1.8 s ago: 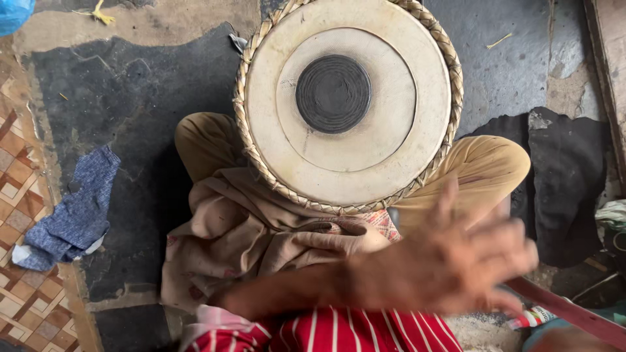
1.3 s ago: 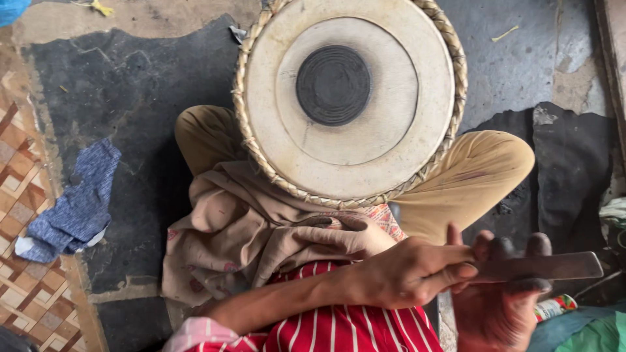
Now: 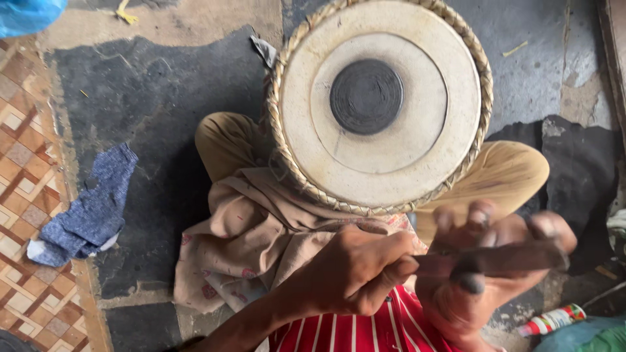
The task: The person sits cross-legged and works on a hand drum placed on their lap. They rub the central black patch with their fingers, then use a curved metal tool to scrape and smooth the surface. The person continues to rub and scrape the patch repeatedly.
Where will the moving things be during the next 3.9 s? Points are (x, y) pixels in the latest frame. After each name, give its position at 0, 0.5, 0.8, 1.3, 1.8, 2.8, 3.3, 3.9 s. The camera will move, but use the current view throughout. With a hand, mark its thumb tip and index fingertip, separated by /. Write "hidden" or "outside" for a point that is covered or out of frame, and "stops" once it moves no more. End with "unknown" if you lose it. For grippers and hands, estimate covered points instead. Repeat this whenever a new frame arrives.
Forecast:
curved metal scraper blade: (479, 261) (461, 288) (446, 279) (423, 226) (380, 202) (395, 229) (363, 207) (361, 200)
left hand: (414, 265)/(404, 259) (406, 276)/(374, 273) (395, 268)/(371, 268) (387, 227)/(368, 237) (371, 220)/(361, 200) (369, 244)/(353, 226) (335, 230)/(325, 209) (336, 221)/(327, 204)
right hand: (477, 277)/(550, 229) (462, 292)/(435, 202) (460, 285)/(429, 209) (442, 244)/(432, 201) (382, 223)/(394, 201) (494, 209)/(496, 198) (568, 205)/(553, 210) (487, 237)/(523, 222)

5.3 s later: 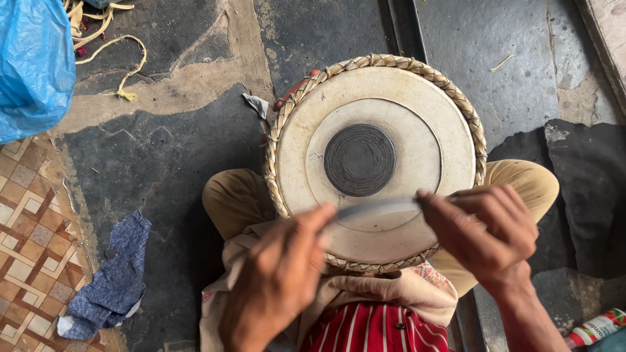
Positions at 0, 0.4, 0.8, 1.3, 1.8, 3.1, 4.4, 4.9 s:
curved metal scraper blade: (370, 205) (381, 144) (377, 147) (374, 155) (378, 147) (372, 168) (480, 173) (484, 157)
left hand: (324, 235)/(323, 203) (308, 175)/(334, 137) (300, 176)/(330, 137) (299, 178)/(328, 145) (299, 175)/(331, 137) (306, 199)/(321, 168) (382, 244)/(383, 242) (394, 251)/(391, 238)
right hand: (422, 207)/(423, 194) (437, 188)/(439, 168) (427, 192)/(431, 173) (429, 200)/(427, 181) (433, 184)/(430, 168) (432, 193)/(426, 177) (412, 235)/(398, 221) (443, 192)/(440, 194)

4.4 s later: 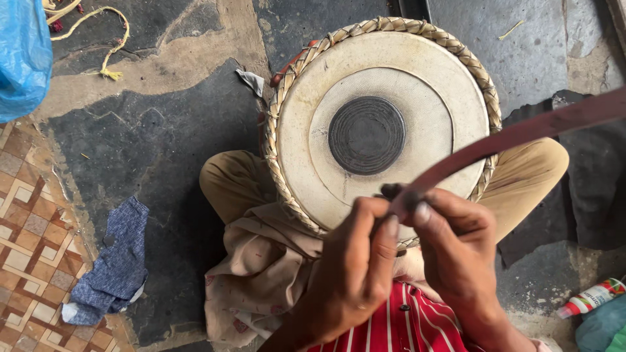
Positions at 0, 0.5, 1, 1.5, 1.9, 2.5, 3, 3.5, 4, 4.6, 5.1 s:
curved metal scraper blade: (494, 144) (498, 127) (513, 134) (471, 119) (319, 88) (239, 81) (234, 87) (231, 90) (235, 92) (240, 86) (244, 80)
left hand: (390, 222)/(391, 220) (402, 228)/(398, 215) (411, 242)/(408, 226) (375, 224)/(377, 220) (291, 205)/(301, 207) (246, 193)/(251, 184) (220, 142)/(219, 138) (227, 141)/(226, 135) (230, 140)/(228, 135) (235, 136)/(230, 134) (241, 139)/(235, 136)
right hand: (419, 212)/(404, 198) (452, 166)/(449, 168) (513, 142)/(504, 149) (624, 169)/(620, 163) (586, 192)/(590, 205) (537, 198)/(542, 204) (541, 196)/(537, 210) (519, 198)/(527, 198) (513, 206)/(517, 211) (511, 207)/(523, 210) (528, 207)/(524, 208)

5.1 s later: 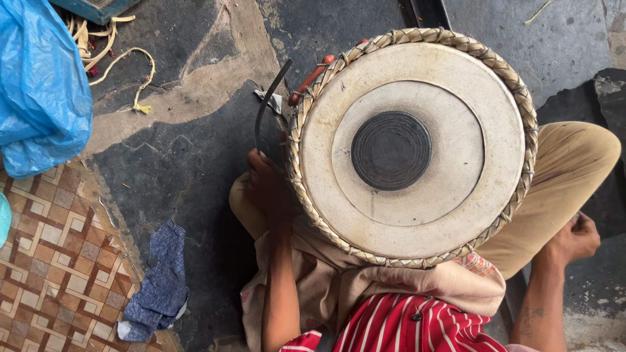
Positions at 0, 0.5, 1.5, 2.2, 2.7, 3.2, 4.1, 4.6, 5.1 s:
curved metal scraper blade: (262, 108) (265, 120) (275, 20) (318, 42) stops
left hand: (263, 155)/(258, 153) (265, 152)/(261, 152) (274, 102)/(266, 101) (249, 85)/(237, 83) (334, 104)/(328, 57) (341, 102)/(336, 46) (346, 101)/(330, 43) (347, 103)/(331, 49) (350, 103)/(331, 49)
right hand: (575, 197)/(570, 199) (591, 195)/(584, 203) (557, 198)/(555, 201) outside/(611, 183) (623, 196)/(604, 183) (555, 177)/(546, 156) (496, 158)/(495, 131) (500, 162)/(500, 130) (511, 167)/(514, 132)

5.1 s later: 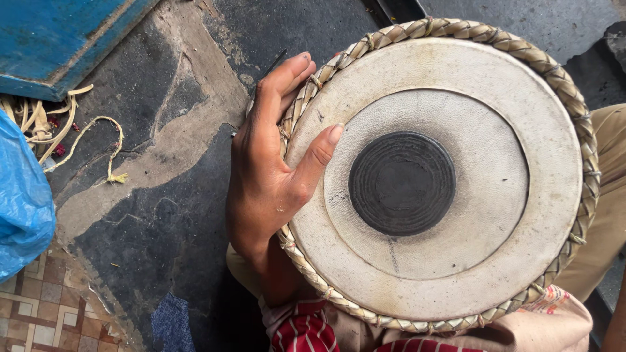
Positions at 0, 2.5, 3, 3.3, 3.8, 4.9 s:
tabla hand drum with black patch: (435, 177) (431, 186) (440, 180) (444, 179) (445, 179) (444, 188)
left hand: (336, 127)/(299, 68) (338, 135)/(303, 71) (344, 133)/(313, 72) (343, 131)/(314, 77) (342, 131)/(316, 85) (342, 144)/(304, 82)
right hand: (556, 161)/(543, 116) (528, 297)/(495, 186) (431, 276)/(407, 184) (427, 298)/(408, 203) (433, 282)/(418, 187) (464, 288)/(446, 224)

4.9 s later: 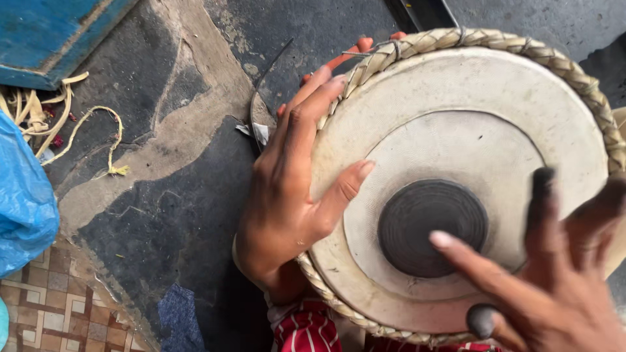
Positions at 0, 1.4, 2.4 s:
left hand: (362, 155)/(324, 89) (364, 163)/(331, 88) (379, 183)/(320, 102)
right hand: (477, 296)/(461, 231) (487, 287)/(492, 233) (475, 322)/(465, 235)

